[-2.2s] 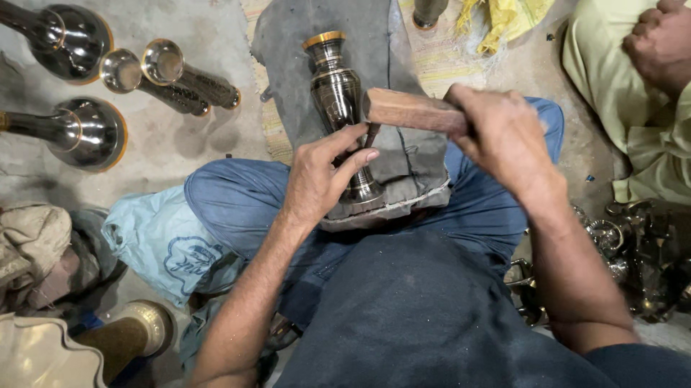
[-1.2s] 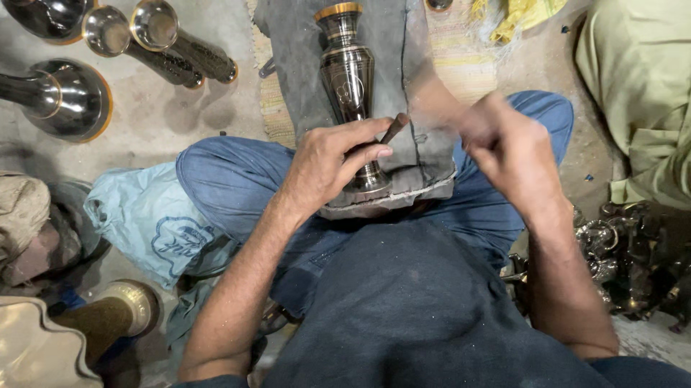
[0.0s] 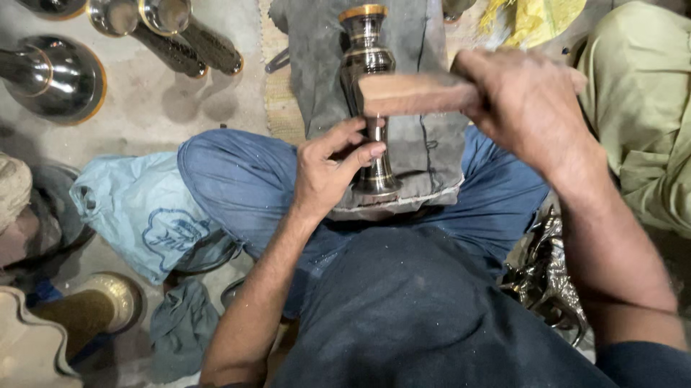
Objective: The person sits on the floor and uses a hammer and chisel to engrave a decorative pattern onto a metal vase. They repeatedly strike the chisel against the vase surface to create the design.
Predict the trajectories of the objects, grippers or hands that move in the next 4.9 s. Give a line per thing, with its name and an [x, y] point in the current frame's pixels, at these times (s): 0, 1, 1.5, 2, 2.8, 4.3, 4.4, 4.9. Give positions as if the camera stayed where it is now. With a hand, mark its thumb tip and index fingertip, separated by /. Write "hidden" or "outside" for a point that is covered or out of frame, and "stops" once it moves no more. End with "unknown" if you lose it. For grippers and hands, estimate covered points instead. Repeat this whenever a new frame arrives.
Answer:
wooden block mallet: [423, 94] [411, 181] [420, 165] [475, 107] [438, 116] [448, 71] [430, 92] [441, 105]
small metal chisel: [374, 131] [346, 134] [381, 133] [406, 139] [385, 137] [377, 141] [370, 139] [381, 141]
left hand: [378, 151]/[367, 122] [359, 146]/[357, 123] [387, 149]/[384, 119] [404, 158]/[405, 130] [390, 157]/[380, 127] [379, 162]/[377, 134] stops
right hand: [466, 104]/[474, 79] [430, 180]/[440, 156] [416, 196]/[423, 167] [476, 140]/[492, 116] [468, 132]/[486, 107] [459, 112]/[476, 92] [455, 114]/[473, 86] [463, 125]/[476, 98]

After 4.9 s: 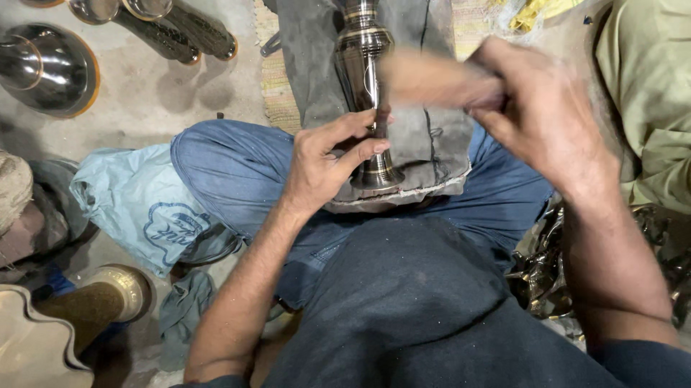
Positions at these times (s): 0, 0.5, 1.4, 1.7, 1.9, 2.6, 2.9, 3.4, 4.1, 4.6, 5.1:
wooden block mallet: [445, 83] [431, 132] [415, 163] [462, 101] [495, 73] [454, 61] [448, 80] [455, 115] [456, 108] [430, 52] [400, 77]
small metal chisel: [381, 125] [369, 146] [371, 123] [404, 120] [410, 123] [386, 122] [376, 126] [393, 139] [385, 136] [372, 125] [361, 127]
left hand: [381, 149]/[373, 117] [379, 155]/[380, 131] [385, 139]/[379, 111] [404, 142]/[400, 109] [405, 146]/[406, 115] [389, 147]/[377, 112] [383, 146]/[374, 115] [391, 155]/[391, 128] [382, 154]/[386, 126] [376, 148]/[370, 121] [374, 149]/[367, 127]
right hand: [470, 105]/[484, 74] [471, 122]/[482, 113] [418, 186]/[430, 160] [475, 134]/[489, 101] [481, 115]/[504, 91] [475, 92]/[495, 63] [478, 105]/[497, 75] [483, 126]/[500, 106] [487, 105]/[498, 84] [463, 90]/[475, 55] [449, 80]/[447, 37]

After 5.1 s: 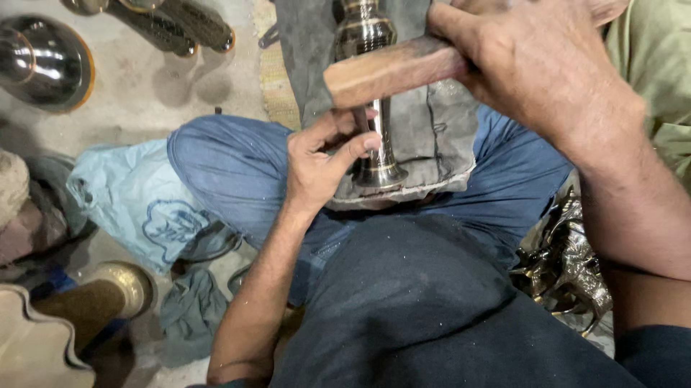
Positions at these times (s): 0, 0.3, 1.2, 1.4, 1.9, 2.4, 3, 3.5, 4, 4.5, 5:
wooden block mallet: [402, 69] [426, 84] [446, 136] [487, 92] [474, 101] [454, 103] [453, 106] [459, 117] [484, 98] [439, 92] [423, 58]
small metal chisel: [362, 121] [375, 131] [382, 113] [403, 112] [411, 112] [401, 119] [402, 124] [399, 122] [396, 128] [381, 120] [366, 123]
left hand: [375, 143]/[368, 121] [380, 151]/[380, 124] [385, 132]/[382, 100] [405, 133]/[399, 104] [410, 136]/[404, 109] [403, 138]/[395, 109] [404, 144]/[399, 114] [398, 146]/[397, 118] [390, 148]/[395, 118] [384, 142]/[377, 112] [376, 143]/[369, 117]
right hand: [453, 72]/[452, 27] [459, 85]/[476, 56] [439, 167]/[451, 130] [476, 138]/[501, 99] [481, 133]/[501, 97] [480, 119]/[490, 105] [474, 126]/[492, 104] [482, 132]/[493, 116] [486, 112]/[503, 87] [471, 110]/[488, 85] [455, 85]/[465, 49]

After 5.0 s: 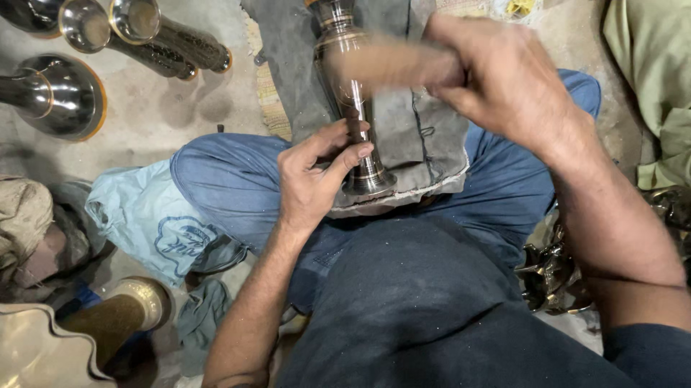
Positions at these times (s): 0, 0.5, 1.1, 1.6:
wooden block mallet: [404, 65] [428, 77] [377, 177] [465, 104]
small metal chisel: [355, 131] [369, 134] [324, 116] [390, 117]
left hand: [366, 150]/[358, 125] [368, 156]/[365, 131] [345, 131]/[332, 105] [395, 141]/[383, 110]
right hand: [438, 88]/[443, 53] [451, 105]/[461, 77] [408, 191]/[409, 164] [474, 143]/[486, 101]

